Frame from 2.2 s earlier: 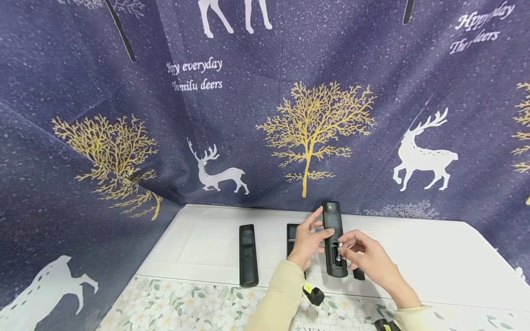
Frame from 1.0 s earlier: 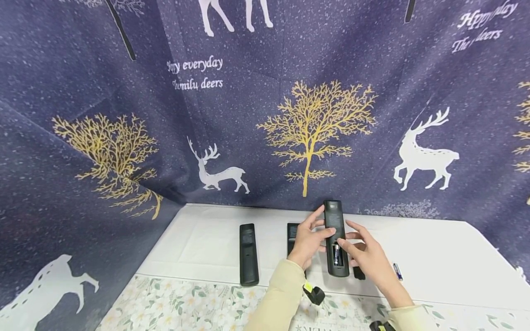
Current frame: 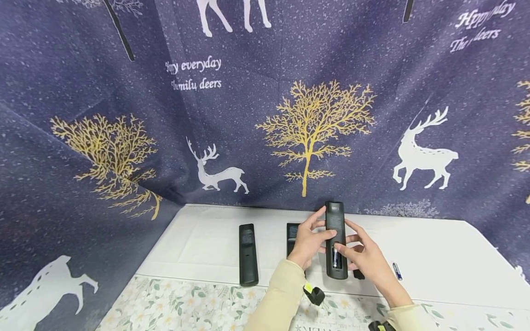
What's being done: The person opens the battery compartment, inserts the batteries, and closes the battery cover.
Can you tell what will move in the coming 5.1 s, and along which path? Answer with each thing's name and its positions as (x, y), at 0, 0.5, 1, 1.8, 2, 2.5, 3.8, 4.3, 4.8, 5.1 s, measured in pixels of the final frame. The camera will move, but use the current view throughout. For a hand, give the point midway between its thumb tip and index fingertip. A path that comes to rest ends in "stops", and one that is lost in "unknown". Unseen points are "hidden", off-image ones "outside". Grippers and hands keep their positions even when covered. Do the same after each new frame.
small blue and silver battery: (397, 270) (397, 270) (397, 270) (397, 270) (397, 270) (397, 270) (394, 265) (379, 257) (363, 249) (354, 248)
right hand: (341, 233) (342, 234) (342, 235) (343, 237) (343, 237) (343, 236) (399, 269) unknown

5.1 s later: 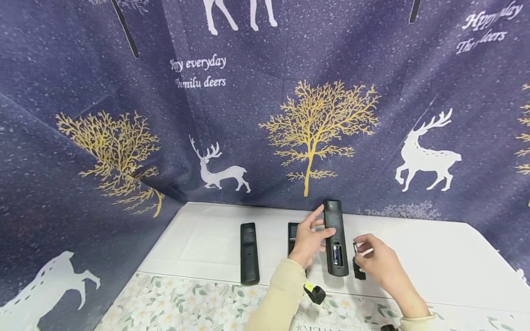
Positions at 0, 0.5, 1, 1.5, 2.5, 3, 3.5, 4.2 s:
small blue and silver battery: (356, 248) (343, 250) stops
right hand: (356, 250) (344, 253) (341, 255) (338, 259) (342, 241) (342, 241) (350, 243) (359, 261)

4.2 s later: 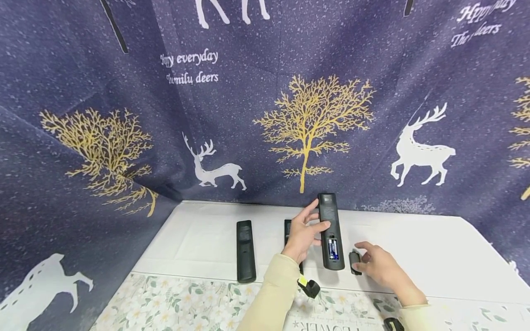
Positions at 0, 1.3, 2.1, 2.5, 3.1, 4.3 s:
black battery cover: (355, 262) (354, 248) (336, 247) (335, 248) (334, 248) (339, 254)
right hand: (355, 257) (355, 242) (337, 245) (335, 243) (340, 230) (344, 233)

